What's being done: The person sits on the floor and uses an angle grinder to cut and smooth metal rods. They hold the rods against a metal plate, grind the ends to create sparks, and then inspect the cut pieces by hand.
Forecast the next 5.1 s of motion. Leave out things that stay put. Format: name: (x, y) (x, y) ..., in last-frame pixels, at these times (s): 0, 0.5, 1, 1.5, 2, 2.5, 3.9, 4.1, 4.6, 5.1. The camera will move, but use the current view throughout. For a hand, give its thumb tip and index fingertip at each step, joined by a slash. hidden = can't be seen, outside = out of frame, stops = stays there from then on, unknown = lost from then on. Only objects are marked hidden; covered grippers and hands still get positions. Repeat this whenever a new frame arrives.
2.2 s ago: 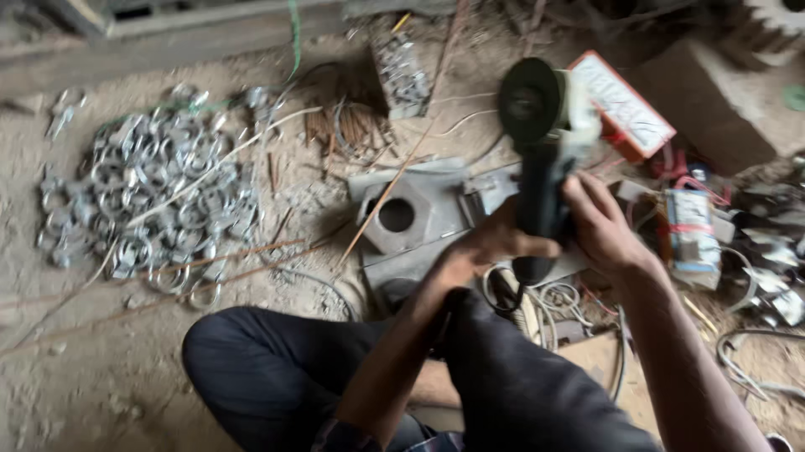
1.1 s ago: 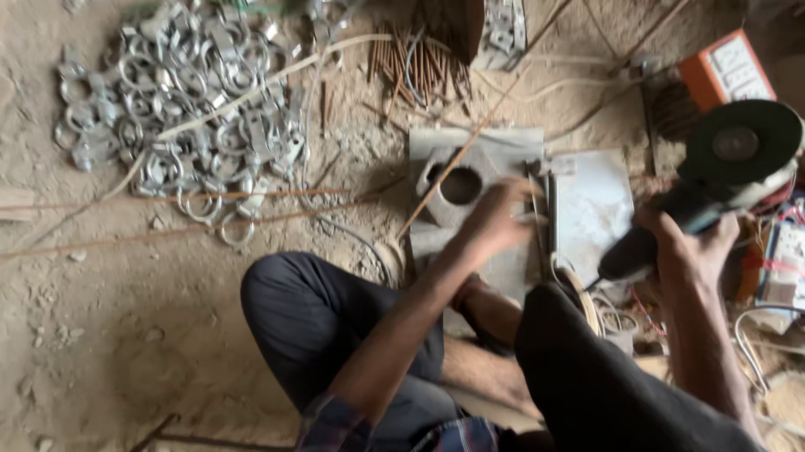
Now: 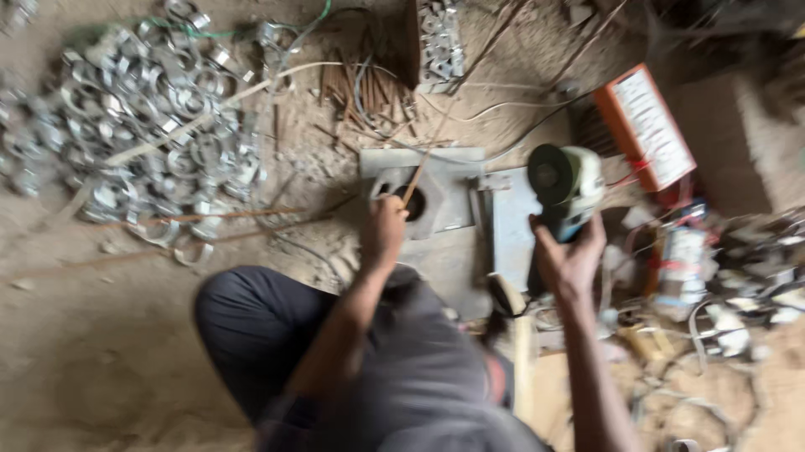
angle grinder: (565, 195) (546, 149) (511, 162) (574, 172) (515, 169) (509, 170) (508, 179) stops
long rusty metal rod: (413, 186) (422, 189) (421, 194) (423, 194) (427, 198) (429, 199) (416, 204) stops
left hand: (407, 211)/(401, 209) (424, 208)/(414, 200) (421, 202)/(416, 203) (425, 207)/(416, 204) (427, 208)/(419, 200) (429, 207)/(424, 203) (419, 205)/(424, 200) stops
right hand: (536, 220)/(564, 194) (530, 178)/(564, 147) (511, 191)/(535, 163) (552, 190)/(582, 168) (515, 194)/(536, 167) (510, 194)/(530, 174) (503, 203)/(532, 188) stops

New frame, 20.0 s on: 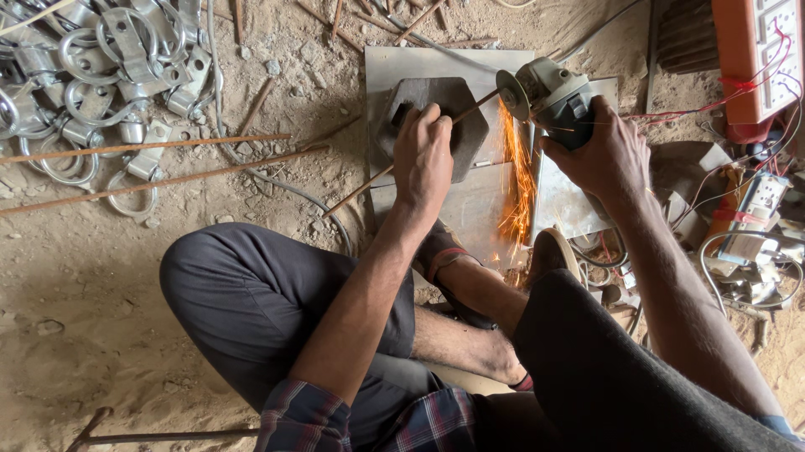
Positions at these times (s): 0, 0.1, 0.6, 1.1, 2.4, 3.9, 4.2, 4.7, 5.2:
angle grinder: (558, 105) (558, 105) (559, 105) (560, 106) (669, 125) (709, 137) (710, 140) (674, 169) (674, 169)
left hand: (439, 128)/(442, 124) (438, 128)/(441, 124) (439, 129)/(442, 124) (438, 128)/(442, 121) (442, 128)/(448, 118) (452, 124)/(452, 116) (454, 123)/(453, 117) (449, 123)/(448, 115) (453, 117)/(450, 104)
right hand: (545, 144)/(586, 121) (546, 145)/(588, 124) (545, 144)/(587, 121) (545, 146)/(588, 124) (683, 118)/(644, 132) (605, 170)/(622, 156) (607, 174)/(624, 156) (645, 178)/(654, 166) (554, 107)/(579, 68)

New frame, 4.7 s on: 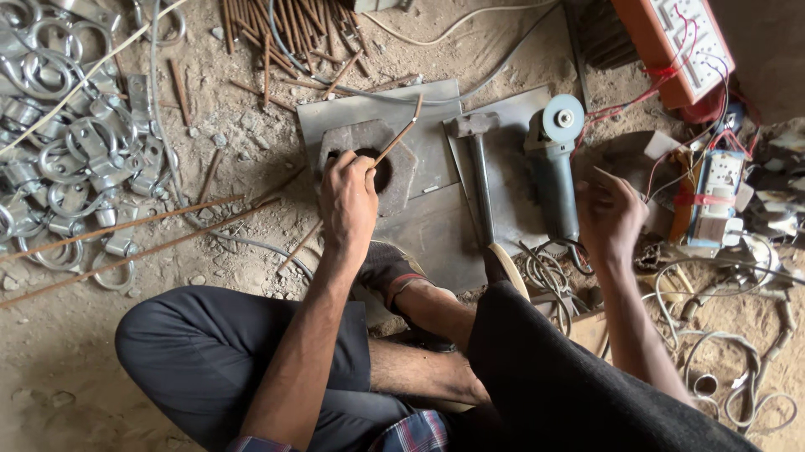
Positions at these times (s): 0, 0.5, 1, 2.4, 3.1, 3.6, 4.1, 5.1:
long rusty metal rod: (350, 193) (332, 190) (322, 195) (243, 210) (237, 224) (233, 235) stops
short rusty rod piece: (418, 107) (418, 107) (423, 109) (503, 86) (462, 149) (407, 166) (393, 180) (395, 178)
short rusty rod piece: (284, 183) (284, 183) (284, 183) (284, 183) (330, 185) (379, 186) stops
left hand: (374, 171)/(370, 165) (359, 172)/(354, 161) (356, 175)/(351, 165) (262, 181)/(263, 179) (263, 163)/(261, 161) (375, 196)/(372, 183) stops
right hand: (585, 183)/(592, 170) (455, 143)/(467, 104) (414, 117)/(417, 96) (508, 116)/(510, 114) (459, 176)/(462, 167) (404, 206)/(411, 198) (384, 222)/(382, 203) (392, 221)/(392, 204)

